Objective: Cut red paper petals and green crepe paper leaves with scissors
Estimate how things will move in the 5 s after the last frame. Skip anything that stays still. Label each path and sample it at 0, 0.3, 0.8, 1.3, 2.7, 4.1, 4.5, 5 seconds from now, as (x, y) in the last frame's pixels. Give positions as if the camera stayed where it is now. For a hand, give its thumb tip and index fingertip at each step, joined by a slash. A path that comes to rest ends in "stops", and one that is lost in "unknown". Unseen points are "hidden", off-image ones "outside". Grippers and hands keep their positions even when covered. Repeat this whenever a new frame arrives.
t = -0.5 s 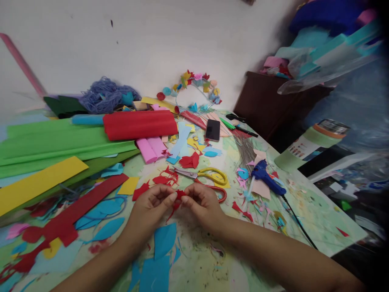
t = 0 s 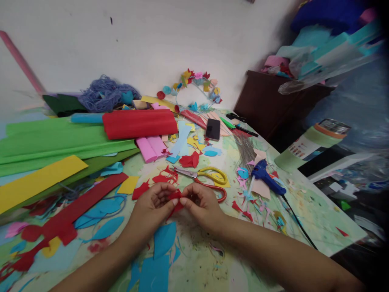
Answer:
left hand: (180, 200)/(175, 190) (179, 197)/(172, 184) (178, 195)/(172, 176) (179, 194)/(171, 177) (179, 194)/(171, 177) (183, 202)/(176, 185) (184, 204)/(177, 185) (180, 201)/(175, 183)
right hand: (181, 200)/(183, 200) (183, 196)/(185, 198) (183, 201)/(174, 196) (183, 197)/(177, 202) (183, 194)/(185, 199) stops

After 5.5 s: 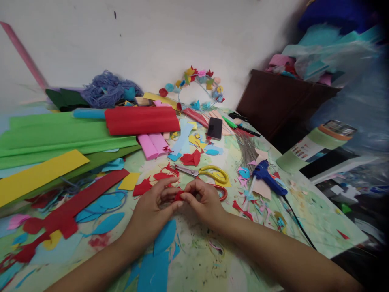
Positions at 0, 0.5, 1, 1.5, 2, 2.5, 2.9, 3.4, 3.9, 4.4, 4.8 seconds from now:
left hand: (182, 200)/(177, 180) (180, 198)/(177, 178) (181, 200)/(177, 177) (181, 199)/(179, 181) (180, 199)/(179, 183) (180, 197)/(177, 180) (181, 195)/(179, 180) (181, 193)/(176, 201) (183, 196)/(180, 204) (184, 198)/(178, 211) (180, 193)/(179, 204)

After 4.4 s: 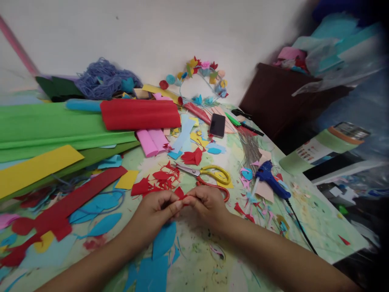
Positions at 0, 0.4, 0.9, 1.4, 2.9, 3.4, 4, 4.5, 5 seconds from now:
scissors with red and yellow handles: (202, 175) (202, 175) (202, 175) (202, 175) (201, 175) (198, 184) (195, 192) stops
left hand: (186, 202)/(179, 215) (182, 196)/(181, 208) (179, 190)/(178, 202) (181, 194)/(179, 188) (168, 180)/(164, 176) (172, 183)/(163, 177) (169, 187)/(160, 173) stops
right hand: (184, 197)/(185, 205) (187, 198)/(186, 202) (184, 216)/(181, 219) (187, 200)/(185, 205) (207, 183)/(209, 171) (198, 193)/(193, 177) (190, 206)/(190, 181) (188, 209)/(189, 184) (188, 209)/(188, 187)

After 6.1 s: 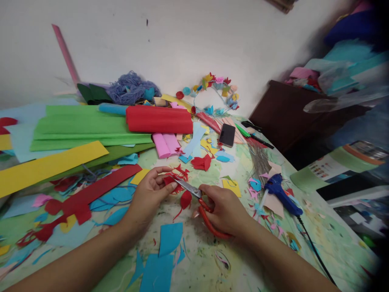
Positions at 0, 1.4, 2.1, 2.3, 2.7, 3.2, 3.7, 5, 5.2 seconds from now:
scissors with red and yellow handles: (202, 197) (202, 198) (202, 196) (202, 195) (205, 203) (200, 208) (208, 192) (204, 197) (204, 197)
small red paper piece: (170, 182) (165, 184) (167, 183) (169, 184) (189, 212) (187, 208) (176, 185) stops
left hand: (180, 182)/(171, 169) (174, 176)/(165, 164) (177, 178)/(168, 166) (178, 179)/(169, 170) (198, 216)/(194, 183) (194, 210)/(192, 180) (183, 185)/(173, 165) stops
right hand: (194, 211)/(200, 200) (194, 212)/(201, 202) (194, 210)/(199, 200) (196, 207)/(199, 197) (195, 219)/(193, 196) (195, 217)/(190, 198) (202, 204)/(204, 184) (201, 210)/(201, 193) (200, 210)/(201, 194)

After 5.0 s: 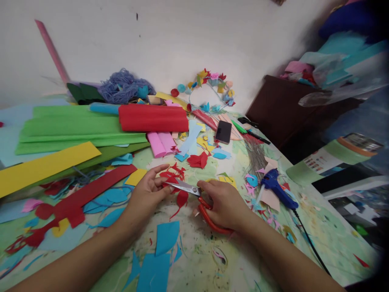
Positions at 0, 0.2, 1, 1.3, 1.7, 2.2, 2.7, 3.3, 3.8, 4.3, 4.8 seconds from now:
left hand: (178, 184)/(170, 165) (177, 184)/(169, 165) (173, 178)/(163, 160) (170, 175)/(161, 159) (174, 180)/(164, 160) (175, 181)/(166, 160) (170, 175)/(161, 160) (171, 178)/(161, 161) (176, 184)/(168, 164) stops
right hand: (197, 208)/(197, 191) (196, 208)/(197, 192) (195, 206)/(198, 196) (195, 207)/(200, 199) (194, 208)/(200, 198) (196, 207)/(203, 202) (195, 201)/(200, 191) (198, 202)/(199, 189) (200, 204)/(197, 188) (195, 208)/(196, 189) (198, 205)/(195, 191)

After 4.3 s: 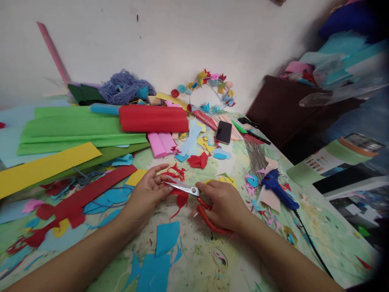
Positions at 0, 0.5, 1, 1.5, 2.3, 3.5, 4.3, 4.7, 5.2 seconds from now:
scissors with red and yellow handles: (199, 195) (199, 195) (200, 195) (200, 194) (203, 190) (206, 181) (209, 183) stops
small red paper piece: (170, 187) (169, 186) (168, 186) (165, 185) (163, 185) (148, 183) (194, 215) stops
left hand: (177, 185)/(169, 165) (175, 183)/(167, 163) (175, 182)/(166, 162) (173, 177)/(165, 161) (171, 176)/(163, 161) (151, 180)/(150, 183) (191, 212)/(187, 214) (182, 192)/(177, 197) (195, 207)/(193, 219)
right hand: (195, 208)/(196, 190) (198, 206)/(196, 192) (198, 205)/(197, 194) (196, 207)/(197, 193) (201, 198)/(200, 185) (209, 191)/(208, 179) (191, 215)/(193, 219) (199, 208)/(192, 199) (201, 223)/(198, 225)

